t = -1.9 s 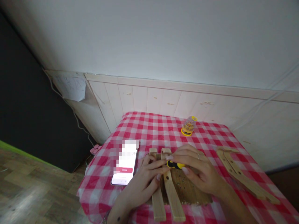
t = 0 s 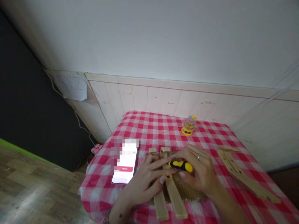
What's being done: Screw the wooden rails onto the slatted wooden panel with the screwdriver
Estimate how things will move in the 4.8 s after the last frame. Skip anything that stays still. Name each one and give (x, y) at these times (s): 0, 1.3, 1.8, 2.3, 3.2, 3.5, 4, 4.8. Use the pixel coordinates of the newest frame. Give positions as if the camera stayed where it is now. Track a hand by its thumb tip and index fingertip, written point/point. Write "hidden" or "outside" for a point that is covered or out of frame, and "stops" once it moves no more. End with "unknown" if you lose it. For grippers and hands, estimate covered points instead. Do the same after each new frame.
yellow and black screwdriver: (179, 165) (172, 157) (175, 163) (176, 163) (172, 159) (171, 161) (172, 161) (174, 162)
left hand: (167, 176)/(179, 171) (163, 177)/(173, 170) (161, 181)/(178, 168) (161, 186)/(179, 172) (161, 177)/(175, 179) (159, 177)/(173, 167) (160, 173)/(175, 164) (158, 178)/(177, 167)
right hand: (175, 167)/(177, 161) (175, 158)/(166, 150) (170, 168)/(168, 154) (174, 166)/(174, 160) (176, 161)/(164, 154) (167, 166)/(163, 158) (176, 163)/(165, 156) (176, 164)/(165, 155)

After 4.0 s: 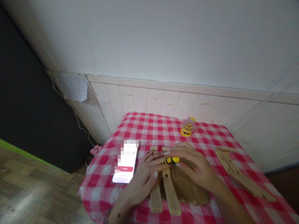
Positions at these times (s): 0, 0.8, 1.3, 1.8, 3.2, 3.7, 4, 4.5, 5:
left hand: (160, 172)/(175, 163) (158, 177)/(176, 166) (162, 182)/(179, 169) (161, 180)/(178, 166) (163, 179)/(177, 164) (163, 180)/(179, 164) (162, 181)/(180, 170) (163, 181)/(179, 166) (164, 180)/(179, 169)
right hand: (175, 162)/(165, 155) (175, 163)/(165, 154) (168, 158)/(175, 158) (176, 164)/(168, 156) (170, 155)/(176, 155) (179, 162)/(172, 158) (173, 158)/(176, 156) (173, 157)/(177, 157) (175, 162)/(174, 158)

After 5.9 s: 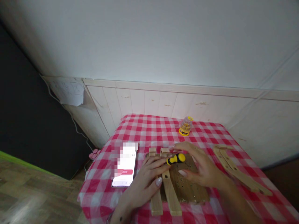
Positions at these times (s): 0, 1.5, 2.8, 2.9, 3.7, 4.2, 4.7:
yellow and black screwdriver: (175, 159) (175, 160) (173, 156) (173, 157) (176, 155) (198, 142) (214, 143)
left hand: (162, 179)/(174, 165) (163, 178)/(174, 165) (163, 178)/(174, 164) (163, 177)/(174, 165) (167, 178)/(177, 175) (163, 177)/(172, 174) (156, 178)/(170, 173)
right hand: (177, 166)/(171, 150) (174, 165)/(169, 151) (170, 150)/(173, 150) (170, 154)/(170, 146) (173, 148)/(174, 152) (205, 129)/(201, 130) (213, 122)/(212, 129)

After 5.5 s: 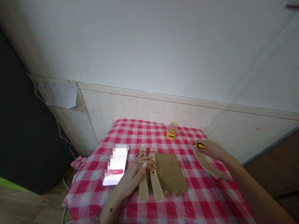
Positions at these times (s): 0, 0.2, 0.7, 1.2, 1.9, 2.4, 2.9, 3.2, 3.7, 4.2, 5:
yellow and black screwdriver: (201, 146) (200, 143) (182, 144) (166, 150) (166, 150) (166, 151) (167, 151) (166, 150) (166, 150) (177, 145) (191, 180)
curved wooden rail: (205, 165) (200, 163) (183, 170) (166, 176) stops
left hand: (146, 163)/(155, 167) (145, 162)/(156, 168) (142, 161)/(155, 169) (158, 166)/(164, 165) (153, 169)/(167, 169) (169, 174)/(174, 176) (169, 178)/(171, 173) (167, 181)/(170, 172) (168, 186)/(172, 173) (169, 193)/(171, 173) (167, 195)/(172, 176)
right hand: (196, 148)/(194, 147) (195, 144)/(192, 145) (177, 145)/(174, 144) (160, 154)/(159, 152) (160, 153)/(159, 151) (162, 154)/(160, 153) (162, 155)/(160, 151) (161, 153)/(160, 150) (161, 153)/(161, 151) (173, 148)/(169, 140) (190, 180)/(186, 175)

